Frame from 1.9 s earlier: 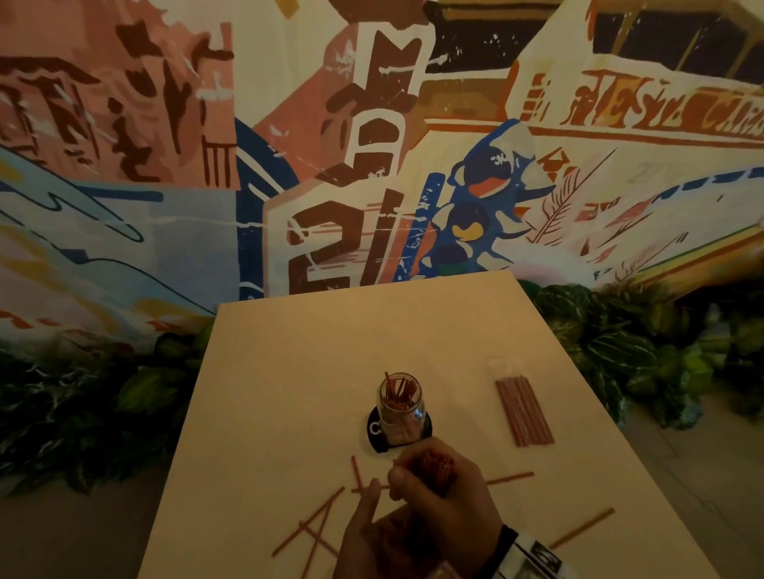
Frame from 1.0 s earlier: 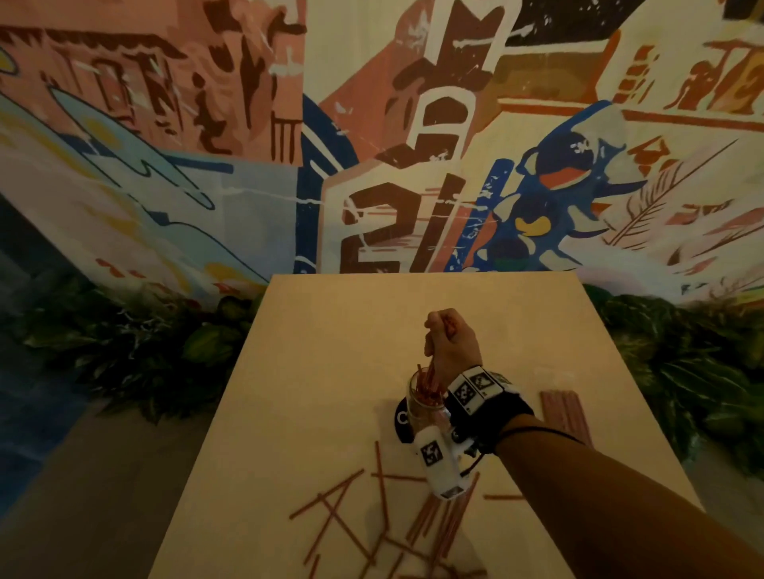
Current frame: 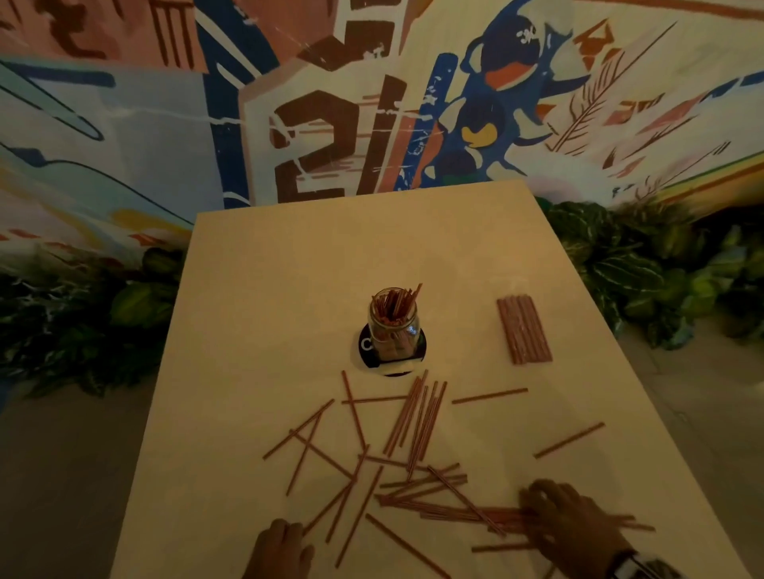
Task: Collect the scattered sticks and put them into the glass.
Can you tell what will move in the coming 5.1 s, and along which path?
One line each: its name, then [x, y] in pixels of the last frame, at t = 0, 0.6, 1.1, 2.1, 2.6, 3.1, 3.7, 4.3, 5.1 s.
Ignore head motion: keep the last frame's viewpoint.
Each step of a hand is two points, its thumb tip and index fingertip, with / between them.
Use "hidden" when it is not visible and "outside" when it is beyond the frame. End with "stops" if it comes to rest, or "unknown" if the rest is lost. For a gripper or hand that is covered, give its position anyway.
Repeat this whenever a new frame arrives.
bunch of red sticks: [507, 519] [509, 457] [452, 407] [423, 389] [459, 387] [540, 401] [488, 467] [449, 445] [439, 425]
bunch of red sticks: hidden [316, 505] [323, 453] [351, 491] [348, 490] [436, 480] [420, 469] [374, 454] [389, 420]
left hand: [313, 564]/[304, 542] [301, 517]/[302, 493] [334, 463]/[317, 466] [342, 510]/[332, 493] [343, 507]/[339, 500] [423, 489]/[413, 470] [407, 483]/[396, 471] [377, 459]/[380, 470] [371, 400]/[410, 423]
right hand: [523, 493]/[527, 501] [509, 457]/[497, 446] [436, 407]/[453, 409] [427, 407]/[431, 411] [457, 393]/[462, 396] [518, 394]/[518, 402] [498, 477]/[501, 473] [438, 436]/[426, 435] [416, 397]/[412, 409]

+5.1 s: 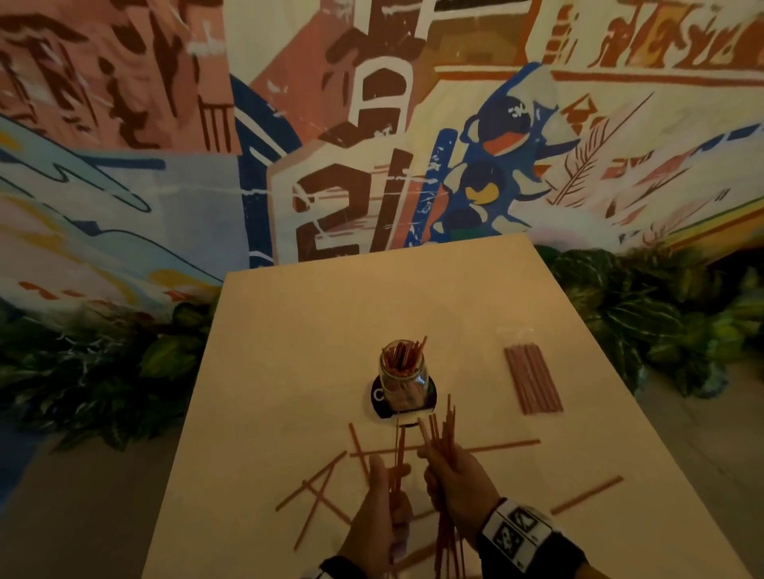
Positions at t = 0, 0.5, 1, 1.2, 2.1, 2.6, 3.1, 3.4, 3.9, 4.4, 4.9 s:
bunch of red sticks: [446, 478] [467, 464] [444, 474] [423, 473] [392, 389] [422, 397] [445, 424] [432, 423] [433, 421] [429, 320] [402, 331]
left hand: [379, 451]/[419, 475] [426, 443]/[461, 463] [389, 435]/[425, 471] [385, 437]/[438, 466] [378, 443]/[423, 453] [394, 434]/[441, 441] [422, 445]/[452, 437] [418, 441]/[447, 432] [395, 431]/[429, 434] [331, 476]/[306, 443] outside/[347, 525]
right hand: [424, 448]/[419, 460] [443, 426]/[449, 456] [425, 485]/[438, 483] [409, 490]/[409, 485] [361, 393]/[359, 362] [375, 396]/[382, 360] [393, 418]/[403, 403] [384, 421]/[387, 413] [384, 409]/[380, 415] [429, 271]/[417, 292] [395, 285]/[387, 307]

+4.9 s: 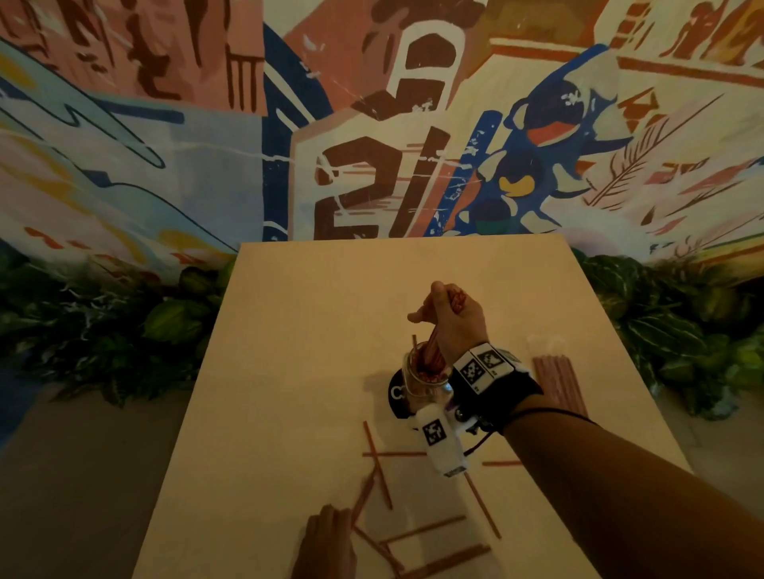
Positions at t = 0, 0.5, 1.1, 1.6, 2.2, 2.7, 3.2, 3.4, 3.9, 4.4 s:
bunch of red sticks: [439, 334] [428, 348] hidden hidden hidden hidden hidden hidden hidden hidden
bunch of red sticks: [362, 499] [388, 524] [412, 535] [408, 558] [434, 573] [417, 550] [408, 530] [427, 538] [437, 539] [408, 514]
bunch of red sticks: hidden hidden hidden hidden [585, 541] outside outside outside outside outside
left hand: outside/[355, 528] [371, 564]/[373, 541] outside/[411, 564] outside/[392, 527] outside [367, 567]/[380, 537] [383, 546]/[377, 528] [413, 556]/[396, 542] [407, 549]/[399, 541] [397, 541]/[389, 543]
right hand: [436, 283]/[426, 306] [418, 314]/[412, 329] [402, 378]/[412, 327] [494, 401]/[484, 373] [608, 549]/[604, 539] outside outside outside outside outside

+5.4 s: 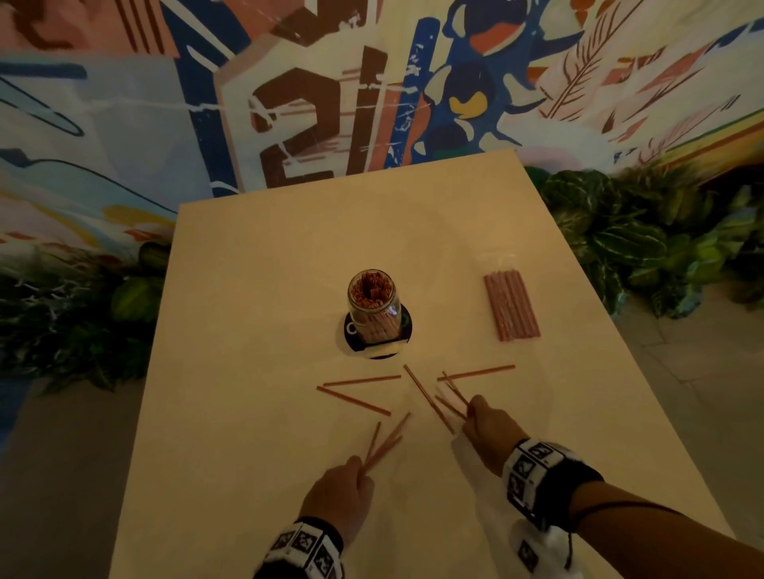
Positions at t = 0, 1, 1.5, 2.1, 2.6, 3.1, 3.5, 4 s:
bunch of red sticks: [382, 448] [360, 409] [377, 399] [345, 387] hidden hidden hidden hidden
bunch of red sticks: [457, 404] [441, 376] [455, 375] [439, 363] [363, 369] [407, 371] [399, 327] [370, 359]
left hand: [369, 470]/[363, 465] [359, 422]/[349, 416] [355, 399]/[354, 396] [343, 411]/[343, 415] [362, 387]/[385, 384] [403, 408]/[389, 396] [328, 373]/[381, 397] [346, 363]/[398, 364]
right hand: [461, 417]/[467, 419] [456, 393]/[446, 368] [477, 373]/[473, 368] [440, 390]/[436, 389] [333, 379]/[346, 385] [396, 350]/[389, 378] [376, 316]/[370, 330] [327, 382]/[323, 383]

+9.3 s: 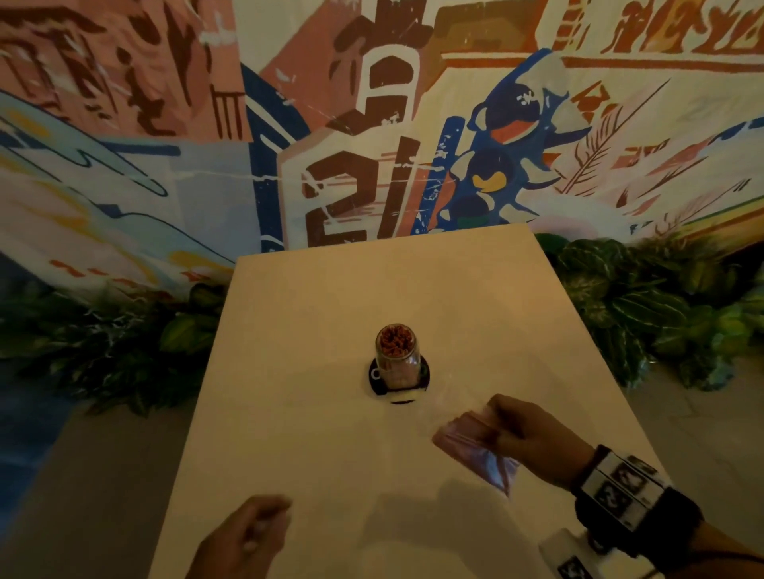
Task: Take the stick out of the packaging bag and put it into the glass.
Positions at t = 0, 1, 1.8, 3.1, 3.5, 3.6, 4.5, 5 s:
clear plastic packaging bag: hidden [421, 507] [420, 469] [369, 409] [354, 417] [344, 432] [391, 462] [400, 492]
bundle of red sticks: hidden hidden hidden hidden hidden hidden [397, 442] [419, 436]

